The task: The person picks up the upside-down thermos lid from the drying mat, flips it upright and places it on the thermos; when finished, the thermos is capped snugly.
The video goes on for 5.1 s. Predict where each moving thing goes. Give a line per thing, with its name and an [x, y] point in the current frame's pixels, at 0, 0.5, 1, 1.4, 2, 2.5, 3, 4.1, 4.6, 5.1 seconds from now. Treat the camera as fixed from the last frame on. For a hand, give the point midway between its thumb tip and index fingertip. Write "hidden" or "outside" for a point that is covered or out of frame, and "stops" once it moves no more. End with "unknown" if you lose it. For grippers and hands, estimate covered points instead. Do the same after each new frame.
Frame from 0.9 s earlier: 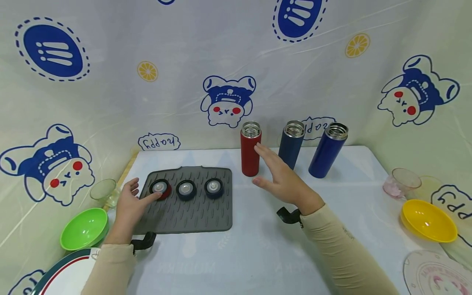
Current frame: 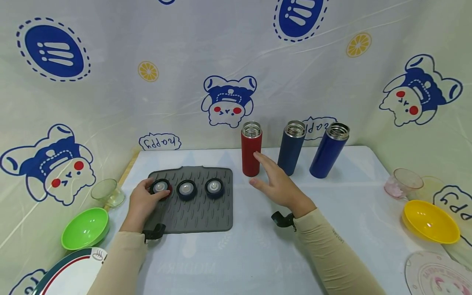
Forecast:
red thermos lid: [161, 188] [162, 188] [191, 179] [221, 183] [231, 177] [231, 177] [233, 176] [247, 117] [249, 113] [251, 116]
left hand: [156, 184] [160, 184] [192, 179] [223, 182] [228, 178] [227, 175] [232, 174] [245, 115] [247, 110] [249, 114]
right hand: [251, 166] [242, 174] [223, 181] [224, 179] [232, 177] [233, 178] [238, 175] [252, 117] [255, 111] [252, 130]

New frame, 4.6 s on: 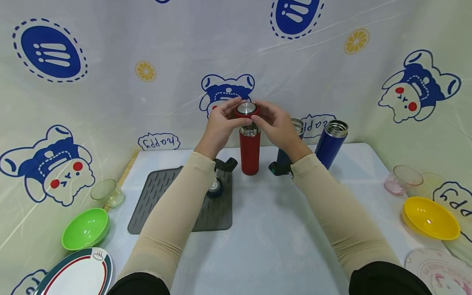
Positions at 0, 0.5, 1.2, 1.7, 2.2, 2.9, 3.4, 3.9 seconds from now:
red thermos lid: [246, 111] [249, 115] [248, 120] [249, 121] [249, 122] stops
left hand: [245, 108] [247, 112] [245, 116] [247, 118] [248, 119] [253, 116] stops
right hand: [252, 110] [250, 128] [250, 142] stops

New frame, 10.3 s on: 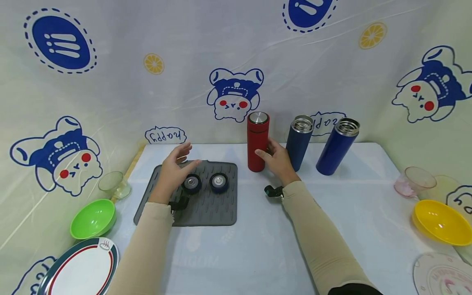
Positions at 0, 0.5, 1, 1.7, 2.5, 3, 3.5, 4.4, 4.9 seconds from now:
dark blue thermos lid: [192, 184] [192, 184] [191, 183] [216, 161] [254, 159] [258, 157] [265, 155] [306, 113] [308, 109]
left hand: [193, 152] [194, 175] [193, 179] [219, 159] [255, 155] [254, 153] [262, 152] [302, 110] [303, 105]
right hand: [258, 142] [259, 142] [259, 142] [267, 147] [259, 156] [264, 155] [270, 154] [316, 115] [316, 117]

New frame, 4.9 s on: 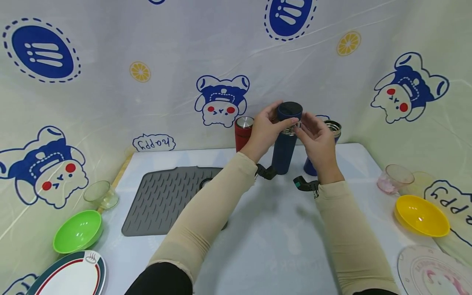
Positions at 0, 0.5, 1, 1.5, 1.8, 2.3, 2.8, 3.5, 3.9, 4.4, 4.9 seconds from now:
dark blue thermos lid: [290, 112] [289, 114] [291, 117] [289, 121] stops
left hand: [287, 108] [288, 110] [290, 114] [289, 118] [288, 121] [287, 121] [292, 118] stops
right hand: [300, 120] [288, 136] [286, 144] stops

